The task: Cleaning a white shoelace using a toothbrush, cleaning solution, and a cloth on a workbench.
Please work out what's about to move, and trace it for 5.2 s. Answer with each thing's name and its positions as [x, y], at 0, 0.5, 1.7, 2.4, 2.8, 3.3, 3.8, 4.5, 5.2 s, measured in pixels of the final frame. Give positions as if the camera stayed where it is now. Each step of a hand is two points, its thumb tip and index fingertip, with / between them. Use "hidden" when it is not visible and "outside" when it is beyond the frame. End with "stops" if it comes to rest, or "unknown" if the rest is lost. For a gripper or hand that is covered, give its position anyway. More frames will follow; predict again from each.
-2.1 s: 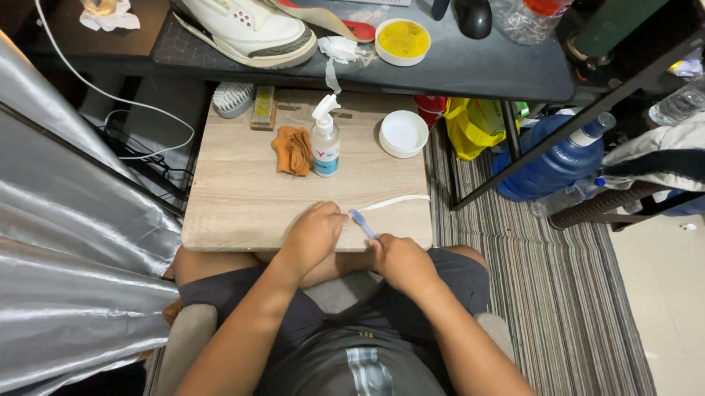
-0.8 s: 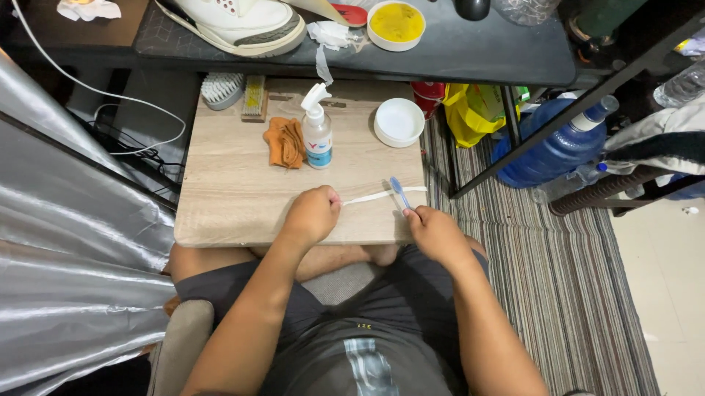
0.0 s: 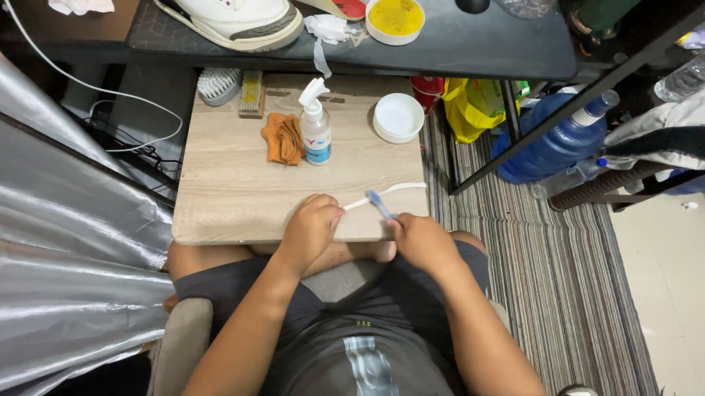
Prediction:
blue toothbrush: [386, 215] [410, 214] [399, 212] [415, 209] [367, 225] [400, 211] [382, 220] [369, 225] [361, 229]
right hand: [393, 223]/[398, 229] [417, 223]/[423, 229] [401, 223]/[414, 233] [419, 219]/[430, 229] [373, 236]/[383, 245] [403, 222]/[414, 232] [386, 231]/[398, 241] [372, 236]/[385, 245] [364, 238]/[376, 246]

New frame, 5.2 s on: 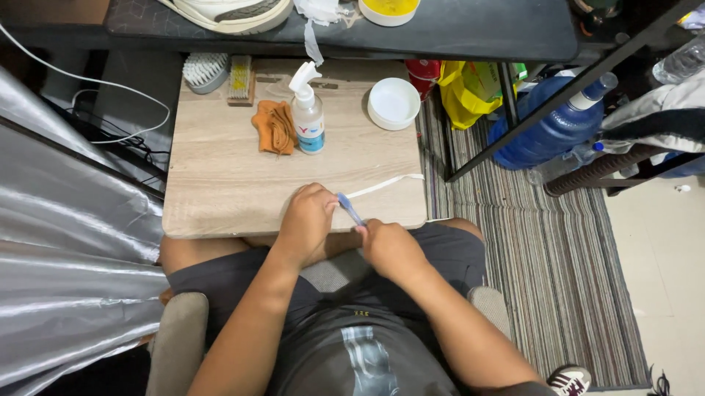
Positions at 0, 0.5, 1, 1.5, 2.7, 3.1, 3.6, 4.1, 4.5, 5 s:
blue toothbrush: [357, 219] [408, 198] [373, 211] [372, 211] [353, 219] [379, 207] [397, 201] stops
right hand: [361, 229]/[373, 236] [410, 207]/[421, 220] [377, 223]/[390, 232] [378, 222]/[389, 232] [354, 223]/[362, 235] [381, 215]/[392, 227] [400, 209]/[409, 219] stops

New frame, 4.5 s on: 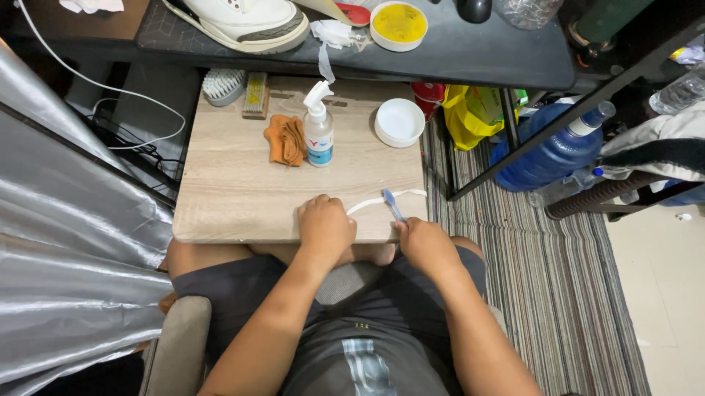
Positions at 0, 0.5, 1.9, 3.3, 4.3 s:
blue toothbrush: [398, 215] [398, 214] [399, 214] [400, 217] [367, 230]
left hand: [347, 221]/[337, 216] [349, 221]/[336, 211] [348, 213]/[347, 211] [337, 215]/[331, 215] [336, 209]/[328, 212]
right hand: [401, 225]/[409, 234] [400, 224]/[410, 233] [401, 223]/[409, 232] [403, 225]/[412, 235] [371, 236]/[379, 246]

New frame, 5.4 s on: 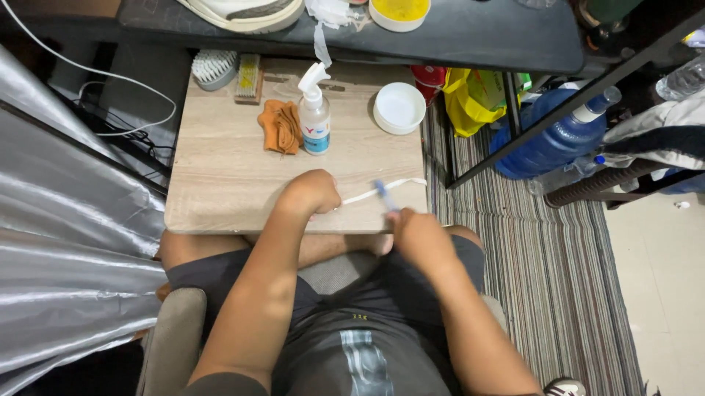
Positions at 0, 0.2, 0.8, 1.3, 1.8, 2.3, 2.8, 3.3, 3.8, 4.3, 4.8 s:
blue toothbrush: [390, 206] [361, 223] [394, 209] [394, 211] [361, 222] [394, 208] [380, 215] [385, 160] [344, 115] [343, 119] [351, 126]
white shoelace: [374, 191] [381, 190] [378, 191] [375, 192] [381, 189] [377, 191] [381, 188] [372, 193] [360, 198] [352, 198] [374, 190]
left hand: [336, 202]/[324, 199] [335, 203]/[326, 202] [335, 204]/[326, 202] [332, 203]/[327, 205] [332, 203]/[329, 209] [331, 202]/[328, 208] [332, 206]/[323, 210] [336, 201]/[328, 206] [335, 202]/[328, 202] [336, 203]/[329, 203] [317, 225]/[319, 221]
right hand: [393, 217]/[404, 227] [368, 231]/[376, 241] [391, 220]/[402, 231] [395, 229]/[403, 234] [366, 234]/[377, 242] [399, 220]/[405, 226] [386, 228]/[394, 235] [393, 175]/[395, 169] [362, 130]/[359, 123] [347, 144]/[355, 144] [287, 152]/[290, 148]

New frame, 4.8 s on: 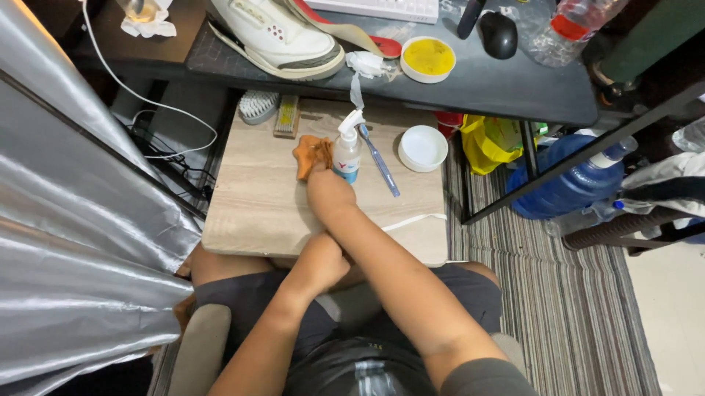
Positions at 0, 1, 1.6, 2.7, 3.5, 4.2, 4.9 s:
orange cloth: [313, 155] [338, 286] [359, 303] [396, 288] [379, 282] [414, 269] [389, 242]
left hand: [346, 254]/[347, 250] [305, 293]/[320, 281] [345, 282]/[350, 283] [368, 275]/[396, 269] [354, 259]/[355, 280] [362, 260]/[370, 252] [365, 226]/[364, 230]
right hand: [319, 183]/[322, 180] [354, 293]/[371, 296] [366, 289]/[366, 289] [387, 285]/[398, 273] [379, 288]/[378, 266] [416, 272]/[404, 246] [399, 262]/[386, 238]

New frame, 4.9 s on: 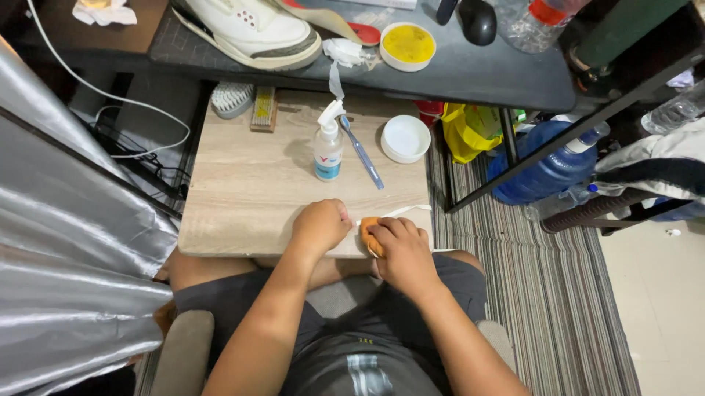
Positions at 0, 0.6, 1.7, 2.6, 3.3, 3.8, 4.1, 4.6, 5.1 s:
orange cloth: [371, 235] [360, 234] [367, 231] [413, 206] [385, 217] [406, 205] [363, 232] [364, 234] [354, 239]
white shoelace: [391, 213] [392, 213] [401, 210] [381, 217] [367, 220] [380, 214] [388, 209] stops
right hand: [382, 255]/[369, 232] [375, 255]/[359, 231] [381, 246]/[365, 226] [419, 217]/[409, 204] [398, 230]/[384, 211] [413, 216]/[409, 202] [367, 243]/[359, 223] stops

